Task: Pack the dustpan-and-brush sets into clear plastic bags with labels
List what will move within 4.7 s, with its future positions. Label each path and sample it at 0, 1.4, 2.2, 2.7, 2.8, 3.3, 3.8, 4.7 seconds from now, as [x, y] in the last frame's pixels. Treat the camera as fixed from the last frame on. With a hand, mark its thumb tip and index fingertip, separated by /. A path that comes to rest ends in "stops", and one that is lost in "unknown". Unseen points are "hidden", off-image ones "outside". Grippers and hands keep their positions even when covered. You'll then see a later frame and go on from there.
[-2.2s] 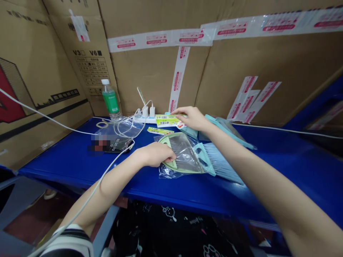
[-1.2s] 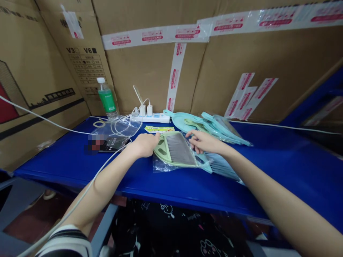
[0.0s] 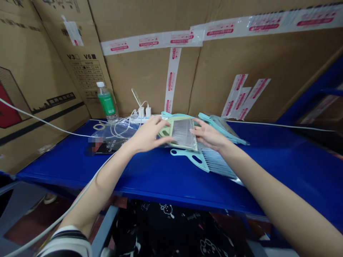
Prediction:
clear plastic bag: [177, 135] hidden [117, 129] stops
green dustpan: [178, 133] [176, 150] [179, 141] [179, 133] [178, 131] [171, 125] [177, 122] [183, 121]
green brush with gray bristles: [176, 133] [174, 150] [179, 148] [183, 147] [184, 146] [204, 152] [210, 152] [212, 158]
right hand: [187, 131]/[186, 117] [183, 141]/[181, 124] [170, 152]/[176, 154] [175, 152]/[184, 155] [177, 148]/[184, 152] [192, 159]/[195, 160] [186, 161]/[193, 159] [209, 127]/[210, 118]

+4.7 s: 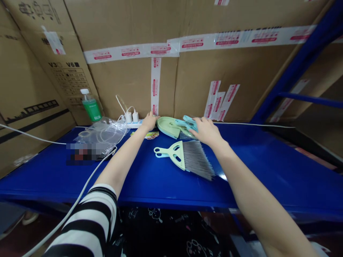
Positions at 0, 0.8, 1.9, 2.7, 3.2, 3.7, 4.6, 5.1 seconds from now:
yellow paper label: hidden hidden hidden [190, 116] [161, 134] [166, 143] stops
clear plastic bag: [206, 128] [208, 129] [205, 127] [191, 124] [168, 154] stops
light blue dustpan: [198, 126] [200, 127] [198, 126] [189, 123] [160, 145] stops
light blue brush: hidden hidden hidden [187, 122] [159, 143] stops
left hand: [155, 124]/[160, 118] [152, 123]/[159, 120] [151, 124]/[156, 122] [149, 134]/[155, 137] [154, 144]/[156, 138] [150, 142]/[155, 137] stops
right hand: [190, 130]/[191, 122] [191, 135]/[189, 118] [193, 127]/[195, 128] [180, 130]/[174, 133] [159, 152]/[162, 153] [179, 154]/[178, 154] [179, 155]/[182, 155] [184, 151]/[187, 150]

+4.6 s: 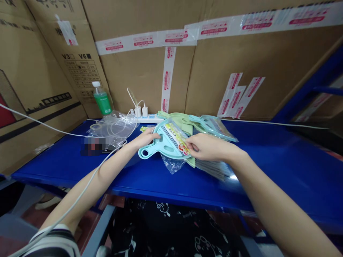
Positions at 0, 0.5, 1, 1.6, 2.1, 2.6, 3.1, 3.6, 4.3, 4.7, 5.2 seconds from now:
yellow paper label: [178, 139] [180, 139] [180, 141] [183, 145] [184, 149] [184, 153] [193, 149] [167, 128] [148, 131] stops
clear plastic bag: [176, 147] [178, 147] [179, 149] [180, 152] [181, 155] [184, 156] [185, 158] [179, 174] [180, 174] [179, 164] [180, 151]
light blue dustpan: [171, 141] [173, 141] [173, 143] [176, 146] [175, 149] [177, 152] [177, 153] [171, 167] [172, 167] [171, 159] [172, 147]
light blue brush: [170, 140] [172, 140] [172, 142] [174, 145] [174, 149] [175, 151] [174, 153] [168, 165] [168, 165] [169, 157] [169, 146]
left hand: [160, 138]/[163, 134] [161, 139]/[166, 133] [160, 139]/[165, 133] [163, 140]/[169, 135] [164, 143]/[168, 140] [165, 145]/[171, 138] [165, 147]/[170, 139] [161, 153]/[166, 148] [162, 153]/[166, 149] [162, 147]/[168, 142] [160, 138]/[164, 134]
right hand: [192, 151]/[195, 151] [198, 148]/[202, 147] [183, 136]/[183, 133] [190, 134]/[188, 136] [185, 137]/[189, 140] [184, 137]/[181, 136] [187, 144]/[184, 137] [172, 121]/[164, 123] [165, 125]/[162, 126] [187, 133]/[193, 132] [180, 132]/[177, 134]

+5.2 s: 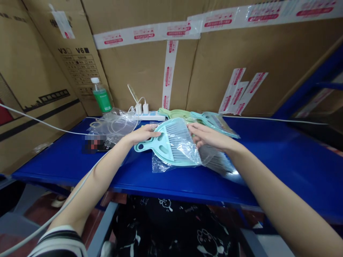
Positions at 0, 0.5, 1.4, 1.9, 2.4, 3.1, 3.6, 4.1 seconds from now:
clear plastic bag: [183, 148] [184, 148] [181, 154] [171, 151] [135, 120] [115, 123] [110, 125] [111, 126]
light blue dustpan: [175, 143] [175, 144] [180, 146] [187, 137] [186, 139] [184, 142] [184, 142] [187, 136]
light blue brush: [172, 143] [173, 143] [178, 144] [185, 135] [184, 138] [181, 141] [182, 141] [186, 135]
left hand: [163, 135]/[166, 131] [164, 136]/[168, 132] [164, 130]/[161, 138] [157, 127]/[160, 133] [116, 108]/[116, 93] [116, 119]/[121, 116] [121, 122]/[125, 120] [169, 142]/[170, 134]
right hand: [183, 128]/[180, 131] [184, 131]/[179, 127] [184, 135]/[182, 130] [192, 124]/[189, 123] [191, 127]/[189, 125] [187, 131]/[186, 128] [188, 130]/[186, 127] [193, 124]/[191, 119]

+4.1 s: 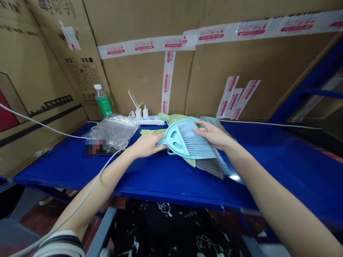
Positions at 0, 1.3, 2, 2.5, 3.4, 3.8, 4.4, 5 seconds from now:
light blue dustpan: [186, 140] [162, 121] [180, 122] stops
light blue brush: [184, 139] [192, 146] [204, 152] stops
clear plastic bag: [216, 126] [216, 126] [216, 126] [220, 125] [217, 125] [215, 125] [179, 141] [182, 147]
light blue dustpan-and-brush set: [211, 124] [211, 124] [211, 124] [214, 123] [212, 124] [210, 124] [173, 139] [176, 140]
left hand: [168, 146]/[169, 138] [147, 124]/[147, 120] [158, 117]/[165, 114] [163, 117]/[172, 114] [166, 126]/[172, 125] [157, 136]/[164, 137] [167, 138]/[168, 134] [164, 140]/[167, 134]
right hand: [191, 129]/[189, 123] [181, 150]/[191, 157] [203, 131]/[203, 126] [209, 133]/[204, 126] [207, 129]/[208, 127] [208, 126]/[205, 128] [173, 154]/[178, 157] [192, 141]/[197, 144]

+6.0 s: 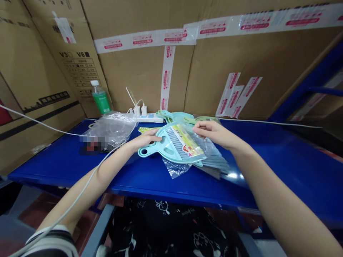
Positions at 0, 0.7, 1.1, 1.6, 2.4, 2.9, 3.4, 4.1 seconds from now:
yellow paper label: [185, 141] [198, 140] [169, 118] [151, 131] [144, 129] stops
clear plastic bag: [185, 150] [193, 156] [194, 165] [193, 167] [185, 145] [181, 146] [179, 142] [181, 136]
light blue dustpan-and-brush set: [176, 144] [182, 149] [183, 159] [181, 162] [176, 139] [174, 141] [179, 134] [182, 130]
left hand: [163, 140]/[169, 132] [167, 145]/[173, 138] [169, 151]/[172, 146] [169, 150]/[173, 146] [163, 134]/[165, 130] [160, 126]/[164, 130] [159, 128]/[160, 133] [175, 152]/[179, 139]
right hand: [191, 131]/[196, 135] [195, 137]/[185, 129] [171, 117]/[168, 114] [157, 127]/[153, 126] [188, 127]/[182, 126] [184, 132]/[177, 127] [189, 130]/[182, 120] [191, 126]/[187, 118]

